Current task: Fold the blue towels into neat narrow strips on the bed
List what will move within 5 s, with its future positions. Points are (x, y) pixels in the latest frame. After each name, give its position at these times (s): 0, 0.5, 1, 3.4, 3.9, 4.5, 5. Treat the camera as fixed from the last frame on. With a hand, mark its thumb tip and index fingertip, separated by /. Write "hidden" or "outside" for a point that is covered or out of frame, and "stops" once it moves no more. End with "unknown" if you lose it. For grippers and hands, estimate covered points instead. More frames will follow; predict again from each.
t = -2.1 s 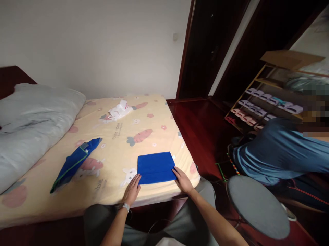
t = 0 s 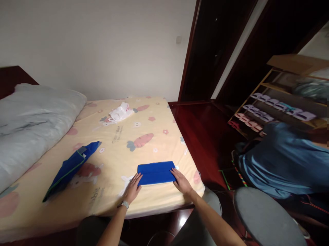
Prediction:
plain blue towel: (156, 173) (157, 168) (158, 165) (154, 171) (153, 169) (157, 163) (165, 161)
left hand: (140, 184)/(143, 175) (138, 171)/(139, 172) (144, 167)/(147, 161) (157, 181)/(155, 175) unknown
right hand: (176, 181)/(170, 170) (177, 168)/(175, 170) (172, 165)/(170, 159) (155, 165)/(151, 160) (156, 165)/(152, 160) (168, 151)/(166, 144) (185, 154)/(182, 156)

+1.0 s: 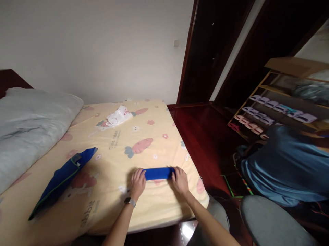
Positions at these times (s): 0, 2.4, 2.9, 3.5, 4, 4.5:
plain blue towel: (158, 174) (154, 181) (153, 181) (157, 172) (165, 169) (169, 147)
left hand: (144, 176)/(146, 169) (158, 190)/(155, 184) unknown
right hand: (173, 173)/(171, 166) (155, 177)/(151, 171) (156, 177)/(152, 171) (170, 160)/(167, 152) (188, 162)/(184, 163) (186, 144)/(185, 145)

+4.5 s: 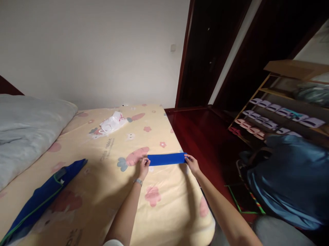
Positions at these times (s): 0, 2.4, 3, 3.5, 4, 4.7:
blue towel with green trim: (41, 198) hidden outside (101, 219) (98, 241) outside

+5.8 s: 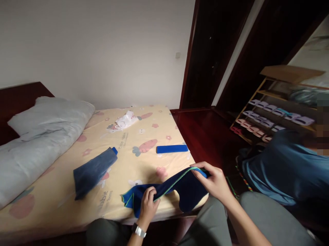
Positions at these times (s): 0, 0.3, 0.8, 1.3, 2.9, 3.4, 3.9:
blue towel with green trim: (170, 191) (171, 188) (151, 152) (156, 176) (153, 187) (158, 187) (155, 184)
left hand: (156, 196)/(158, 192) (134, 200)/(137, 196) (96, 152)/(97, 148) (110, 212)/(117, 206) unknown
right hand: (194, 170)/(191, 169) (203, 166)/(201, 164) (196, 131)/(195, 131) (201, 189)/(195, 188) (180, 153)/(180, 154) (189, 155)/(186, 153) (185, 150)/(182, 152)

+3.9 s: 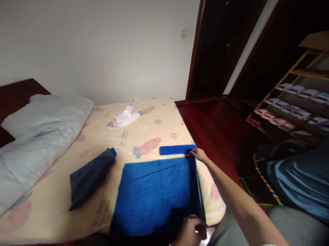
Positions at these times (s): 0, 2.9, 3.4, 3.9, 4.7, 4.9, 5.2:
blue towel with green trim: (157, 196) (132, 215) (157, 244) (160, 191) stops
left hand: (207, 229)/(210, 229) outside unknown
right hand: (192, 152)/(189, 154) (180, 180)/(180, 177) (239, 242)/(238, 238) (184, 163)/(184, 162) (190, 213)/(184, 201) (196, 220)/(189, 206) (199, 217)/(189, 209)

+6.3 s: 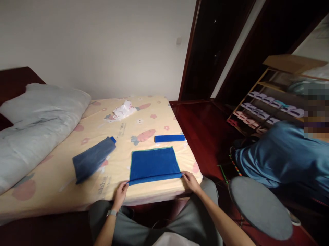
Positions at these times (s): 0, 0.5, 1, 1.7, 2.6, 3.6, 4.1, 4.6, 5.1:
left hand: (128, 184)/(129, 183) (129, 176)/(130, 176) (130, 178)/(131, 177) (142, 184)/(144, 175) (131, 187)/(134, 177) (129, 172)/(130, 171) (148, 178)/(151, 169) (139, 178)/(140, 168) (131, 173)/(132, 169)
right hand: (183, 175)/(181, 174) (181, 168)/(180, 168) (182, 173)/(180, 172) (175, 176)/(172, 170) (181, 179)/(175, 171) (180, 165)/(179, 165) (165, 173)/(161, 166) (174, 173)/(169, 164) (178, 166)/(175, 163)

